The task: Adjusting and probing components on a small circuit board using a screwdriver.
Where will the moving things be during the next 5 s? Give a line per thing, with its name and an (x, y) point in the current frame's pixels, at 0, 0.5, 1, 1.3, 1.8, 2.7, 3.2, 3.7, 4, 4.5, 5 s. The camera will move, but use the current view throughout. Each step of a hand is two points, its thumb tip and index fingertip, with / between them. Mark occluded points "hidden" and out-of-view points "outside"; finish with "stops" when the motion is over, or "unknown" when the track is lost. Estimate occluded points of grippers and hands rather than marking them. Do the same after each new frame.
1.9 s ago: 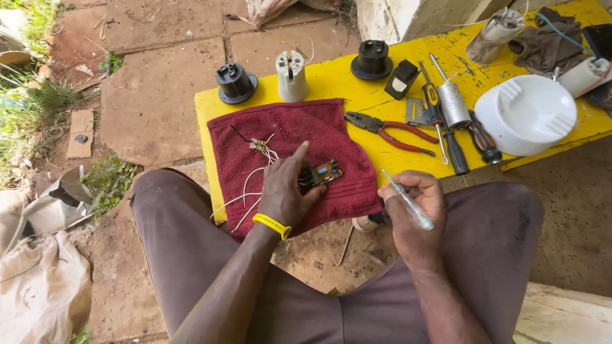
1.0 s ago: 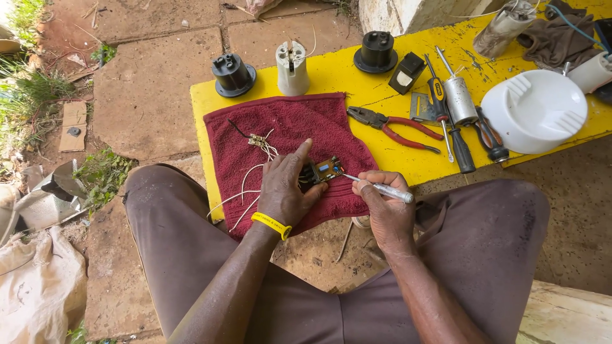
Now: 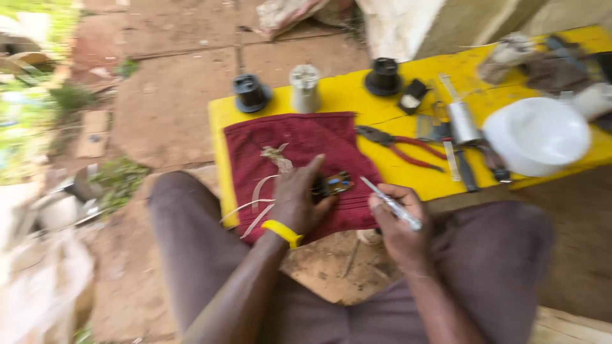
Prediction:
clear-handled tester screwdriver: (393, 204) (383, 211) (365, 209) (362, 210) (361, 215) (367, 203) (364, 205) (353, 221) (396, 203) (410, 199) (420, 197)
small circuit board with white wires: (332, 185) (329, 187) (326, 183) (327, 182) (329, 182) (326, 184) (329, 183) (329, 183) (328, 184) (327, 179) (322, 176)
left hand: (327, 202)/(318, 156) (325, 203)/(320, 156) (318, 202)/(317, 155) (320, 200)/(317, 155) (321, 199)/(318, 156) (317, 201)/(319, 160) (316, 204)/(321, 159) (316, 201)/(319, 158) (314, 200)/(316, 158) (318, 190)/(317, 158) (310, 191)/(317, 157)
right hand: (374, 199)/(382, 189) (361, 203)/(369, 197) (346, 207)/(347, 198) (345, 209)/(346, 201) (343, 214)/(341, 204) (345, 204)/(346, 194) (348, 205)/(347, 196) (336, 213)/(329, 198) (374, 192)/(369, 188) (410, 181)/(387, 188) (407, 180)/(401, 179)

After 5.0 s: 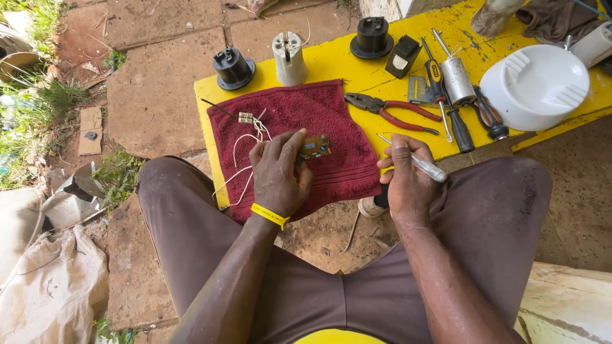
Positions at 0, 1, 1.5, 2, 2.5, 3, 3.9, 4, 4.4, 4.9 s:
clear-handled tester screwdriver: (415, 160) (396, 172) (379, 169) (387, 155) (385, 157) (431, 160) (459, 142) (446, 149) (379, 152) (384, 147)
small circuit board with white wires: (313, 148) (319, 160) (319, 160) (319, 160) (319, 160) (319, 160) (319, 160) (319, 160) (325, 166) (321, 173)
left hand: (303, 165)/(305, 130) (305, 164)/(284, 128) (290, 159)/(256, 120) (288, 159)/(247, 118) (284, 163)/(247, 116) (229, 146)/(227, 124) (221, 142)/(274, 112) (250, 142)/(269, 131) (302, 183)/(307, 142) (295, 184)/(296, 134)
right hand: (400, 144)/(395, 144) (348, 181)/(390, 138) (336, 177)/(379, 132) (351, 158)/(389, 126) (346, 158)/(387, 126) (437, 157)/(410, 129) (486, 125)/(454, 119) (465, 130)/(427, 123) (376, 143)/(367, 140) (367, 145)/(367, 136)

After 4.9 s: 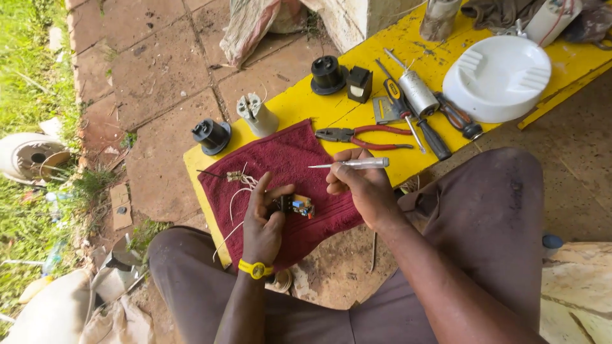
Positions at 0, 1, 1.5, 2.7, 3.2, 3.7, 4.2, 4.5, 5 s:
clear-handled tester screwdriver: (353, 164) (345, 169) (339, 164) (309, 201) (306, 194) (329, 175) (357, 158) (344, 172) (333, 172)
small circuit board with white wires: (296, 204) (289, 207) (289, 197) (297, 218) (294, 216) (297, 210) (294, 211) stops
dark red towel: (281, 187) (281, 187) (281, 187) (261, 195) (259, 192) (263, 191) (258, 192) stops
left hand: (279, 218)/(268, 172) (284, 221)/(270, 173) (288, 211)/(280, 178) (294, 206)/(291, 192) stops
right hand: (334, 167)/(335, 157) (331, 175)/(331, 171) (336, 184)/(346, 180) (312, 206)/(323, 209) (312, 201)/(327, 207) (333, 191)/(336, 197) (340, 161)/(337, 167) (331, 181)/(329, 184) (321, 186)/(320, 192)

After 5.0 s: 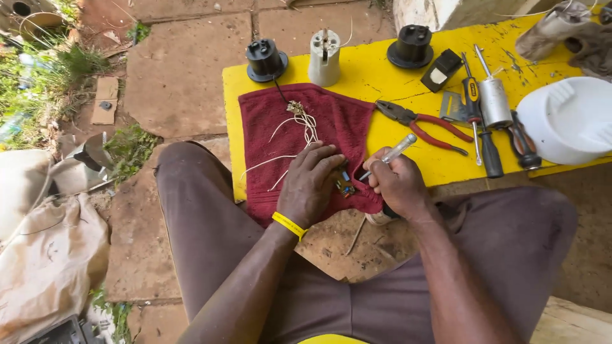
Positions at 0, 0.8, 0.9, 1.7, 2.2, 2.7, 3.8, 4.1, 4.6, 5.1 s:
clear-handled tester screwdriver: (389, 157) (385, 170) (386, 170) (390, 181) (386, 176) (384, 178) (378, 201) (380, 199) (400, 187) (375, 189)
left hand: (344, 173)/(347, 159) (340, 172)/(346, 160) (340, 171)/(347, 159) (337, 172)/(344, 158) (337, 172)/(343, 159) (336, 173)/(343, 159) (329, 172)/(342, 158) (331, 172)/(344, 157) (328, 172)/(341, 157) (334, 173)/(347, 157)
right hand: (373, 166)/(366, 172) (366, 178)/(360, 175) (366, 178)/(360, 174) (367, 188)/(362, 181) (363, 180)/(358, 173) (362, 183)/(358, 176) (353, 193)/(342, 184) (354, 191)/(347, 183) (379, 187)/(371, 181) (355, 183)/(349, 175)

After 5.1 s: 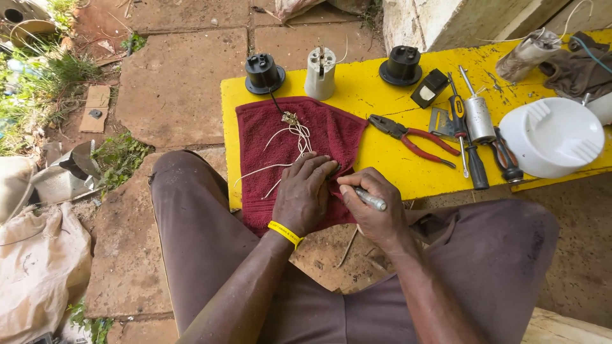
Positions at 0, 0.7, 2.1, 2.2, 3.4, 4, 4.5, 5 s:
clear-handled tester screwdriver: (364, 196) (371, 197) (369, 196) (374, 196) (368, 187) (391, 180) (390, 187) (366, 184)
right hand: (346, 190)/(340, 182) (351, 194)/(346, 187) (347, 191)/(347, 184) (351, 193)/(350, 186) (348, 190)/(347, 185) (367, 174)/(367, 171) (369, 180)/(365, 182) (347, 177)/(348, 181)

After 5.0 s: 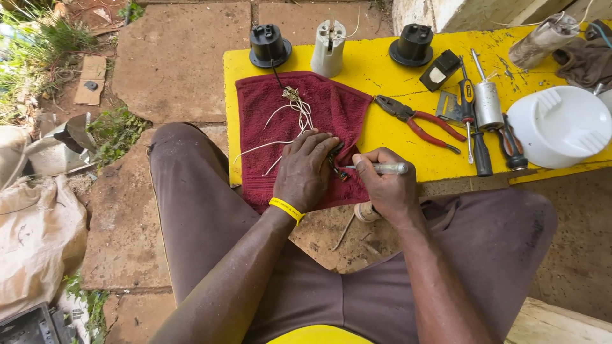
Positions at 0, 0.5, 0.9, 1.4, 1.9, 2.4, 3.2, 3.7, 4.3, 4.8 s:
clear-handled tester screwdriver: (378, 167) (387, 156) (384, 155) (384, 156) (379, 177) (451, 171) (421, 165) (400, 167) (454, 181) (469, 199)
small circuit board with white wires: (336, 165) (338, 165) (339, 161) (336, 161) (342, 165) (343, 163) (343, 153) (352, 155) (390, 187) (348, 201)
left hand: (330, 158)/(341, 142) (329, 157)/(341, 142) (330, 158)/(343, 141) (328, 155)/(342, 140) (329, 160)/(342, 143) (326, 163)/(335, 137) (329, 157)/(336, 127) (334, 167)/(332, 130) (400, 228)/(394, 195) (355, 231)/(363, 205)
right hand: (359, 159)/(359, 163) (363, 148)/(361, 148) (359, 149)/(359, 146) (364, 148)/(365, 144) (355, 178)/(363, 165) (409, 154)/(410, 150) (397, 157)/(398, 145) (380, 161)/(376, 144) (414, 175)/(413, 155) (444, 197)/(426, 182)

